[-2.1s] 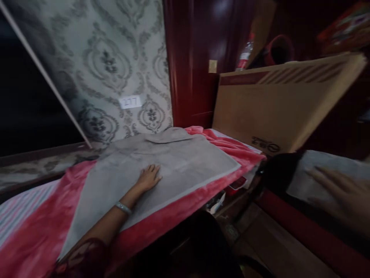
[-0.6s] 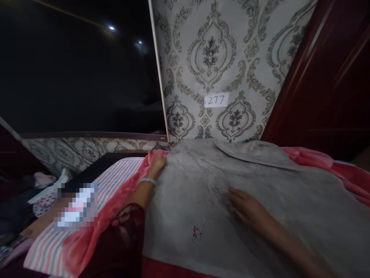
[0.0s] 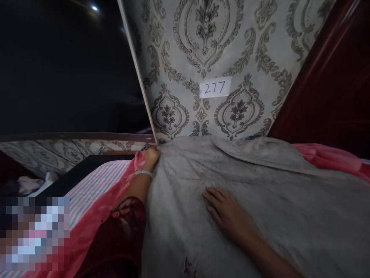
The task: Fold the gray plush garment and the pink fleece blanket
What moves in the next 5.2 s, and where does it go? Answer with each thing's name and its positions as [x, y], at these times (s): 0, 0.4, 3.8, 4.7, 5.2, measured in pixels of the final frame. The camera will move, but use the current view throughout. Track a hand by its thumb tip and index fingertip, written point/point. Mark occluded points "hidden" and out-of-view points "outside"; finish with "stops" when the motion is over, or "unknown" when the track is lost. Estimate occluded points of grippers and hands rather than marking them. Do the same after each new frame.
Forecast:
gray plush cloth with embroidery: [253, 208] [252, 207] [239, 207] [228, 191] [228, 188]
right hand: [210, 207]/[202, 195] [210, 206]/[202, 195] outside [306, 154]/[298, 161] [306, 154]/[292, 148]

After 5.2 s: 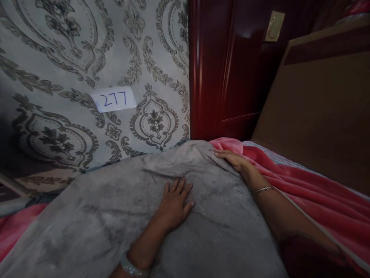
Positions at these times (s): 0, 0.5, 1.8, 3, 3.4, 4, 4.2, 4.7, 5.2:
gray plush cloth with embroidery: [165, 216] [170, 218] [179, 217] [184, 213] [177, 208] [178, 210] [175, 213] [174, 212] [171, 211]
left hand: [193, 202]/[192, 185] [194, 203]/[193, 185] [140, 185]/[132, 178] [48, 207]/[54, 205] [55, 188]/[60, 180] [76, 185]/[80, 179] [138, 191]/[140, 176] [124, 194]/[124, 181] [92, 200]/[92, 192]
right hand: [216, 155]/[208, 151] [222, 142]/[214, 137] [213, 156]/[214, 149] unknown

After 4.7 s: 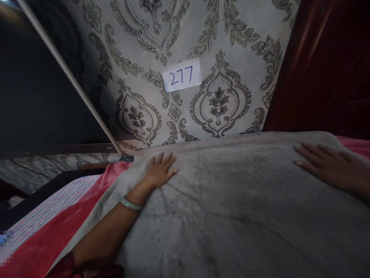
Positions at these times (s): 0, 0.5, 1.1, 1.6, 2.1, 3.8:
gray plush cloth with embroidery: [225, 207] [225, 206] [225, 205] [223, 231] outside [196, 245]
left hand: [176, 170]/[176, 158] [153, 167]/[153, 160] [181, 182]/[179, 166] [190, 205]/[190, 183] unknown
right hand: [292, 163]/[285, 145] [272, 159]/[267, 135] [261, 168]/[257, 153] [259, 219]/[246, 191] unknown

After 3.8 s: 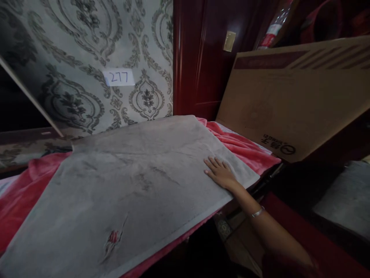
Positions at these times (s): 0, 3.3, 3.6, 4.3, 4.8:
gray plush cloth with embroidery: [145, 176] [171, 171] [172, 170] [168, 173] [158, 180]

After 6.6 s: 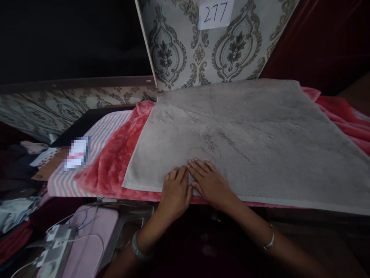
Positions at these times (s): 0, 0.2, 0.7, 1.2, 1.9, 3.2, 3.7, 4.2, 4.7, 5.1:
gray plush cloth with embroidery: [237, 137] [238, 138] [233, 135] [233, 136] [226, 140] [215, 124] [215, 123] [213, 125] [213, 131] [215, 130]
left hand: [190, 184]/[192, 169] [189, 182]/[190, 167] [204, 183]/[203, 161] [217, 172]/[219, 151] [216, 172]/[221, 154] [211, 165]/[217, 151] [208, 165]/[215, 150] [209, 165]/[217, 150] [211, 167]/[219, 152] [211, 168]/[219, 152]
right hand: [192, 180]/[184, 165] [197, 179]/[190, 162] [219, 168]/[217, 152] [224, 161]/[218, 147] [247, 168]/[243, 151] [293, 159]/[305, 145] [318, 161]/[335, 155] [326, 150]/[339, 143] [307, 147]/[318, 135] [261, 143]/[263, 132]

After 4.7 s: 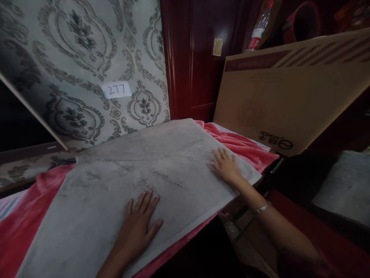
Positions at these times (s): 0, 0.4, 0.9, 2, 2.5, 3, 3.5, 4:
gray plush cloth with embroidery: [147, 179] [150, 176] [152, 182] [167, 178] [169, 177] [164, 178] [158, 179] [156, 182]
left hand: [157, 220]/[159, 198] [156, 220]/[159, 198] [160, 223]/[160, 199] [147, 180]/[143, 170] [82, 186]/[79, 182] [62, 193]/[60, 184] [59, 193]/[60, 186] unknown
right hand: [211, 163]/[213, 153] [188, 172]/[187, 161] [179, 183]/[175, 170] [173, 204]/[166, 191] [172, 206]/[165, 191] [148, 181]/[144, 169] [125, 188]/[122, 179] [147, 160]/[147, 155]

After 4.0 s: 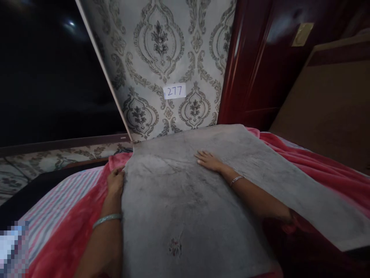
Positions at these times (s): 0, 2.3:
gray plush cloth with embroidery: [199, 185] [191, 177]
right hand: [193, 161]/[192, 154] [235, 151]/[233, 145]

